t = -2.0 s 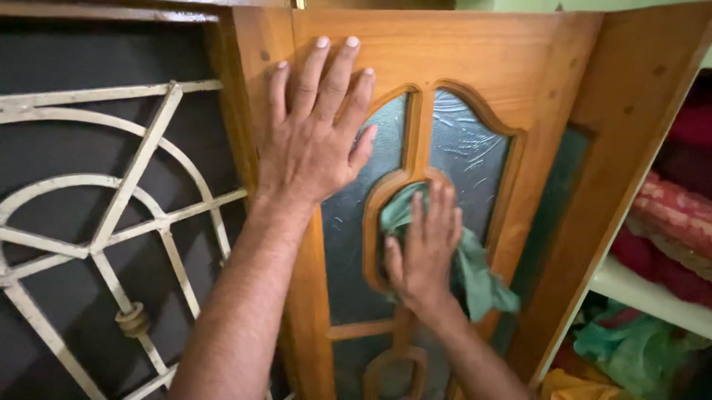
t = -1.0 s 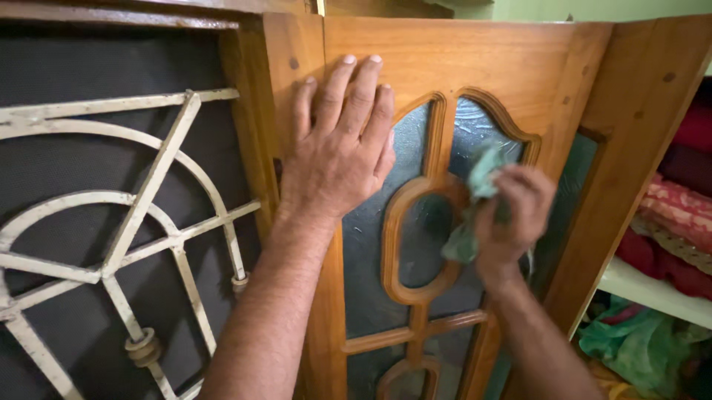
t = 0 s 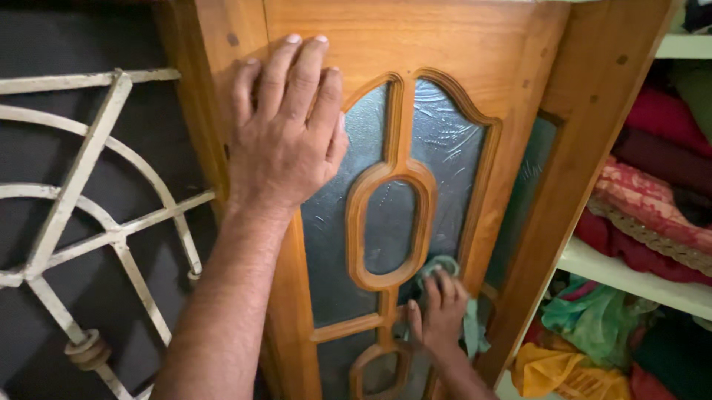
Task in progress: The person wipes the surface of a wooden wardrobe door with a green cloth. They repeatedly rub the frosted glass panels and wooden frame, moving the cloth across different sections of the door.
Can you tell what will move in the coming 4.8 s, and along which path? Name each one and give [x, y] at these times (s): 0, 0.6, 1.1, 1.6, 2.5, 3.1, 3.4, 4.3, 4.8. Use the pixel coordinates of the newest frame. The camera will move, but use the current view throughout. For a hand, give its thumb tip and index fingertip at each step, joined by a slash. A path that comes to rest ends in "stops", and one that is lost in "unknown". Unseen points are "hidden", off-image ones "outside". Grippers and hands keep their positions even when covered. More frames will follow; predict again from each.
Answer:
green cloth: [445, 294] [439, 312] [436, 304] [460, 201] [458, 282] [395, 344] [410, 317] [399, 267] [390, 278]
left hand: [335, 111]/[326, 78] [329, 105]/[326, 74] [328, 109]/[327, 77] [331, 109]/[326, 77] [333, 109]/[323, 80] [324, 109]/[321, 78] stops
right hand: [411, 300]/[426, 277] [419, 315]/[418, 297] [438, 307]/[436, 287] [454, 192]/[458, 165] [448, 270]/[459, 249] [400, 319]/[410, 305] [413, 297]/[422, 283] [394, 245]/[402, 223] [384, 261]/[381, 229]

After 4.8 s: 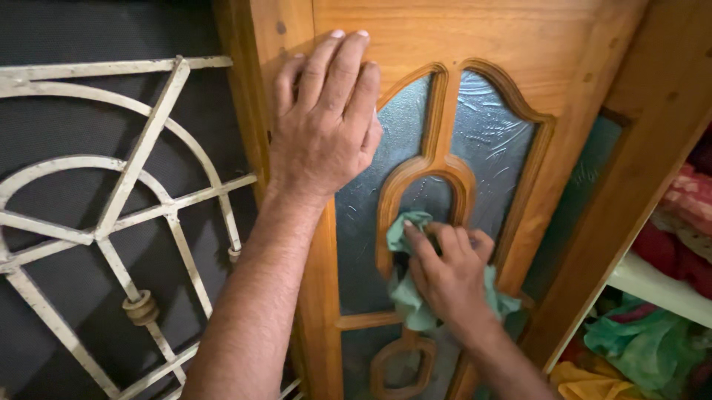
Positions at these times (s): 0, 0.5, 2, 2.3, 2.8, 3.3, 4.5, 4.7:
green cloth: [421, 272] [402, 326] [337, 228] [336, 103] [482, 64] [615, 103] [442, 194] [418, 224]
left hand: [361, 99]/[364, 69] [367, 101]/[365, 67] [343, 211]/[317, 156] [344, 66]/outside [510, 56]/outside [629, 139]/[657, 59] [413, 205]/[424, 165] [389, 235]/[391, 205]
right hand: [415, 255]/[415, 223] [409, 295]/[421, 277] [389, 289]/[397, 260] [390, 287]/[396, 258] [391, 290]/[397, 259] [386, 301]/[395, 271] [393, 295]/[401, 264] [390, 300]/[410, 270]

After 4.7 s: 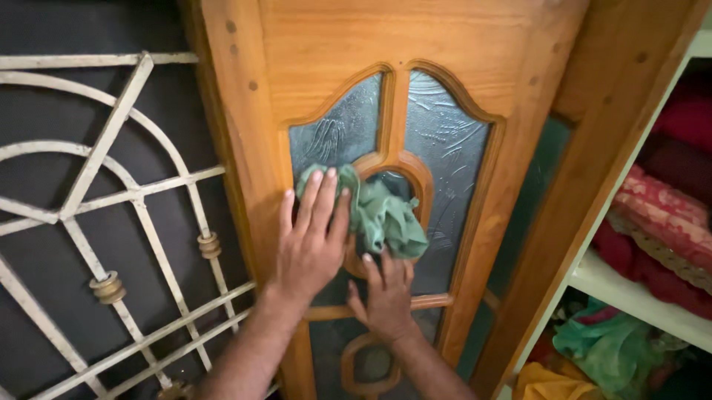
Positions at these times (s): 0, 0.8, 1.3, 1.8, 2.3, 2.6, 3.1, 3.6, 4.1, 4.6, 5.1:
green cloth: [369, 211] [368, 287] [344, 264] [394, 164] [323, 217] [273, 191] [283, 78] [291, 224] [310, 353] [344, 289] [358, 301]
left hand: [342, 221]/[344, 192] [346, 331]/[344, 320] [319, 252]/[324, 244] [385, 125]/[387, 114] [294, 195]/[291, 184] [278, 196]/[243, 146] [278, 40]/outside [275, 201]/[224, 174] [295, 349]/[264, 327] [341, 304]/[333, 282] [375, 323]/[369, 299]
right hand: [352, 286]/[369, 258] [369, 321]/[395, 265] [361, 311]/[375, 275] [354, 296]/[372, 269] [356, 289]/[366, 268] [356, 290]/[363, 266] [357, 284]/[362, 262] [355, 285]/[360, 265] [356, 283]/[360, 262] [368, 298]/[374, 263] [371, 308]/[376, 266]

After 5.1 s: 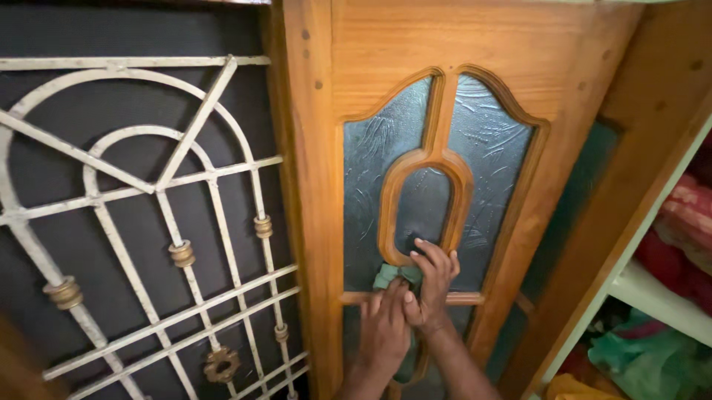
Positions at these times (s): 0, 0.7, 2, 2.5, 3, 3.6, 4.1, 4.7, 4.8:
green cloth: [394, 283] [412, 346] [399, 223] [426, 173] [409, 243] [461, 169] [460, 125] [469, 247] [459, 278]
left hand: [408, 306]/[405, 282] [405, 358]/[407, 328] [363, 119]/[353, 82] [354, 116]/[352, 87] stops
right hand: [408, 288]/[414, 251] [396, 364]/[420, 330] [400, 234]/[399, 220] [426, 184]/[424, 173] [402, 268]/[406, 241] [466, 141]/[484, 115] [472, 111]/[467, 79] [455, 260]/[471, 233] [450, 284]/[460, 260]

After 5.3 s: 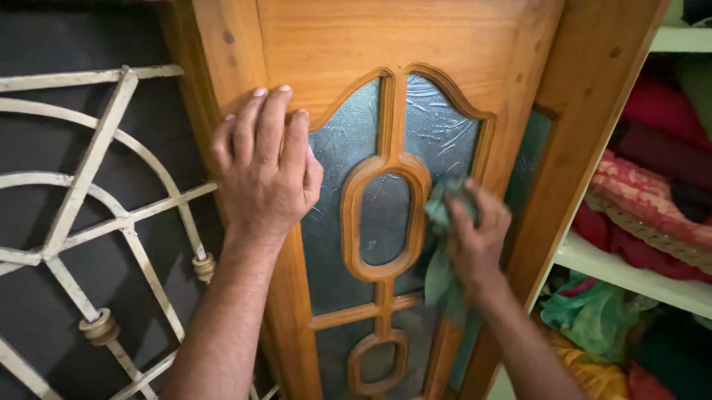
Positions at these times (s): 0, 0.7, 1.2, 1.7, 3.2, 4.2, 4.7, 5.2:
green cloth: [447, 239] [431, 36] [467, 106] [483, 203] [411, 382] [379, 327] [356, 319] [320, 306]
left hand: [302, 139]/[298, 113] [305, 141]/[295, 110] [311, 149]/[293, 105] [314, 144]/[298, 109] outside/[403, 379] [388, 335]/[375, 312] [368, 345]/[352, 315] [336, 290]/[306, 271]
right hand: [455, 212]/[452, 198] [414, 56]/outside [467, 41]/outside [473, 195]/[496, 167] [417, 396]/[417, 364] [402, 328]/[406, 303] [405, 323]/[408, 302] [405, 320]/[409, 301]

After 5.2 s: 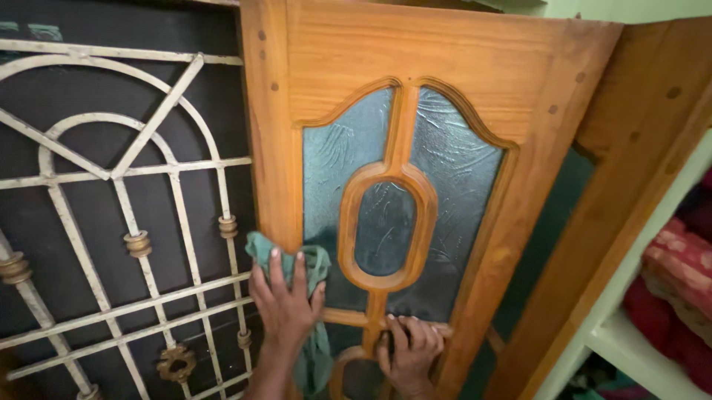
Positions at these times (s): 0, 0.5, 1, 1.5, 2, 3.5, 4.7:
green cloth: [300, 289] [292, 117] [281, 114] [268, 211] [284, 323] [366, 161] [342, 337]
left hand: [321, 281]/[297, 254] [317, 112]/[278, 58] [288, 36]/outside [282, 204]/[250, 169] [295, 333]/[275, 305] [382, 193]/[375, 140] [328, 338]/[334, 318]
right hand: [384, 335]/[391, 317] [382, 333]/[390, 316] [376, 330]/[385, 314] [370, 328]/[380, 312] [370, 327]/[380, 311] [376, 336]/[386, 314] [381, 337]/[391, 315]

